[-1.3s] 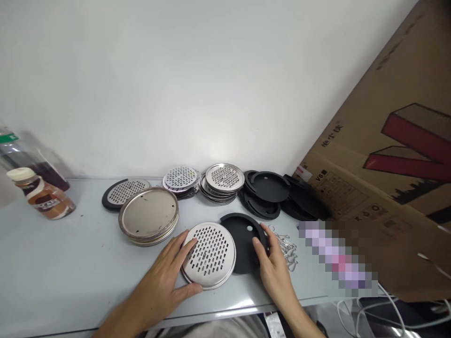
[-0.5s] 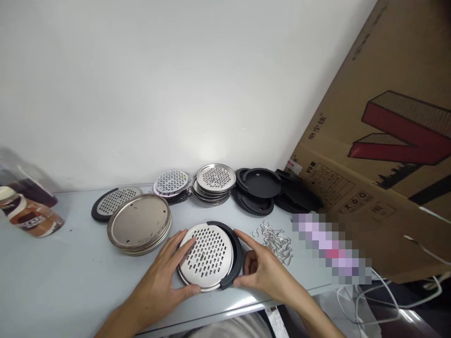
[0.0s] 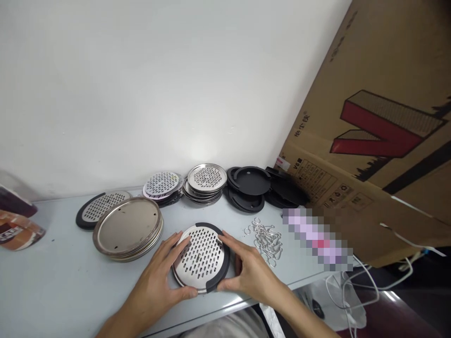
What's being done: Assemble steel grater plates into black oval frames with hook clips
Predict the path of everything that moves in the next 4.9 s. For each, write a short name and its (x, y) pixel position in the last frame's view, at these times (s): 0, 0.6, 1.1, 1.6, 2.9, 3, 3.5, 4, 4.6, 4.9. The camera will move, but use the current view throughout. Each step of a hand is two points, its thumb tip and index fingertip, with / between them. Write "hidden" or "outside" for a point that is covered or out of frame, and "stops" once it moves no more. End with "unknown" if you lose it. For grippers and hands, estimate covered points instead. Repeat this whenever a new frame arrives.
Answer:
black oval plastic frame: (209, 257) (203, 256) (200, 251) (202, 256) (203, 261) stops
small metal hook clip: hidden hidden hidden hidden (252, 227) (252, 227) (251, 221) (203, 222) (201, 230) (202, 229)
left hand: (188, 284)/(188, 238) (186, 284)/(178, 236) (178, 247)/(174, 226) (181, 254)/(184, 243) (250, 232)/(246, 225) (251, 230)/(247, 223) (239, 228)/(237, 229) (201, 222)/(203, 220) (203, 225)/(203, 227) (202, 225)/(203, 227)
right hand: (219, 294)/(218, 236) (208, 295)/(208, 253) (227, 247)/(221, 241) (225, 245)/(222, 238) (263, 233)/(250, 225) (262, 232)/(250, 227) (250, 221)/(247, 219) (205, 222)/(206, 219) (204, 231)/(199, 228) (204, 232)/(199, 228)

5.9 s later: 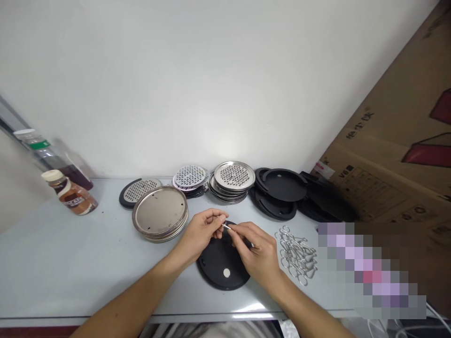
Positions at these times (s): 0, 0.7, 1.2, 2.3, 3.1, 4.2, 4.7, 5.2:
small metal hook clip: (226, 226) (228, 228) (227, 224) (233, 230) (234, 232) (223, 241) (223, 239) (225, 237)
left hand: (228, 216)/(229, 218) (232, 220)/(235, 222) (226, 219)/(233, 219) (227, 226)/(233, 228) (237, 238)/(240, 216) (225, 247)/(231, 237) (219, 239)/(225, 230) (219, 232)/(223, 231)
right hand: (233, 233)/(226, 229) (233, 232)/(229, 231) (231, 229)/(228, 227) (235, 229)/(237, 241) (237, 233)/(242, 245) (225, 242)/(231, 257) (227, 240)/(226, 252) (223, 239)/(224, 250)

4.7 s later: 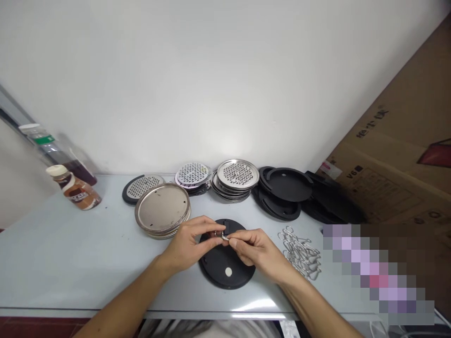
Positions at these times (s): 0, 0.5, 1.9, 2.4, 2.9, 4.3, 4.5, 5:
black oval plastic frame: (227, 257) (227, 257) (225, 274) stops
left hand: (221, 238)/(228, 229) (222, 231)/(225, 229) (221, 231)/(227, 231) (221, 229)/(228, 229) (219, 229)/(225, 230) (216, 241)/(229, 232) stops
right hand: (229, 239)/(228, 251) (225, 238)/(226, 249) (234, 235)/(227, 233) (233, 236)/(226, 230) (235, 233)/(225, 231) (235, 237)/(225, 237) (233, 236)/(224, 238) (236, 236)/(229, 239)

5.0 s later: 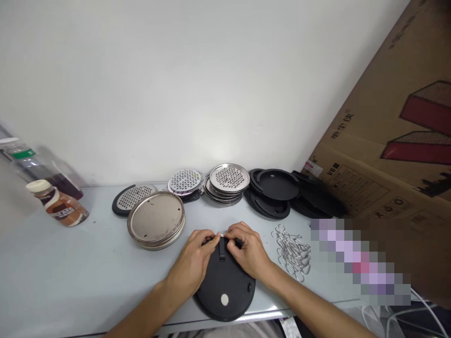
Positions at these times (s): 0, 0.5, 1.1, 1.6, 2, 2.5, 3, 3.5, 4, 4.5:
black oval plastic frame: (224, 280) (224, 280) (227, 284) (170, 278) (129, 274) (76, 268) (83, 268) (94, 268) stops
perforated steel plate with tray: hidden hidden hidden hidden hidden (85, 259) (92, 259) (102, 260) stops
round steel tray: (156, 217) (156, 217) (156, 217) (156, 217) (156, 217) (156, 217) (156, 217) (157, 215) (160, 208) (231, 257)
left hand: (213, 246)/(227, 235) (211, 245)/(226, 234) (233, 315)/(242, 284) unknown
right hand: (232, 240)/(226, 243) (233, 239)/(228, 241) (233, 231)/(235, 240) (227, 246)/(234, 259) (226, 248)/(233, 260) (226, 248)/(232, 259) (230, 240)/(229, 248) (233, 286)/(227, 249) (240, 281)/(238, 238) (244, 299)/(247, 231)

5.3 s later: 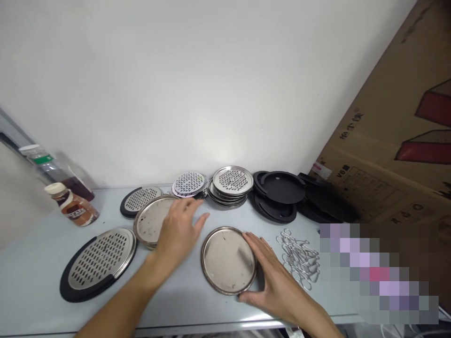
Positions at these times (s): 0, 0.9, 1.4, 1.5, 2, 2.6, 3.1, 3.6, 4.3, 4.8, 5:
small perforated steel disc: (189, 183) (190, 181) (215, 226) (225, 247) (230, 258) stops
left hand: (205, 213)/(203, 201) (197, 192)/(185, 165) (217, 250)/(209, 195) (226, 277)/(224, 217) (232, 294)/(232, 241) (222, 277)/(224, 240) (223, 280)/(225, 243) (222, 249)/(223, 224) (231, 191)/(223, 190) (226, 191)/(223, 187) (225, 191)/(223, 190)
right hand: (244, 297)/(247, 237) (244, 296)/(246, 237) (245, 296)/(248, 235) (245, 296)/(248, 234) (244, 298)/(246, 236) (244, 301)/(241, 242) (242, 300)/(240, 246) (242, 301)/(240, 246) (243, 310)/(241, 242) (243, 308)/(242, 243) (243, 306)/(242, 243)

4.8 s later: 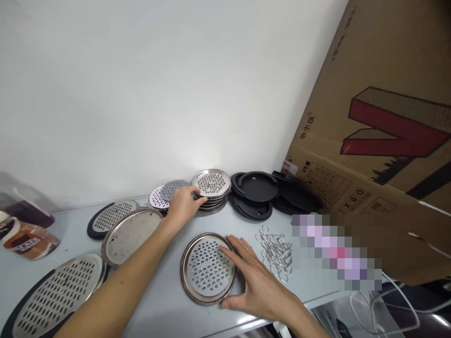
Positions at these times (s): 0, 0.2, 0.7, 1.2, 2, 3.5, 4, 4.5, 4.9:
perforated steel lid plate: (211, 183) (210, 183) (210, 183) (210, 183) (210, 182) (208, 266) stops
left hand: (204, 197)/(201, 194) (203, 197)/(202, 196) (205, 195)/(202, 195) (205, 190)/(202, 190) (207, 196)/(198, 182) (192, 309)/(182, 250) (191, 296)/(185, 252) (192, 299)/(191, 256) (192, 296)/(193, 256)

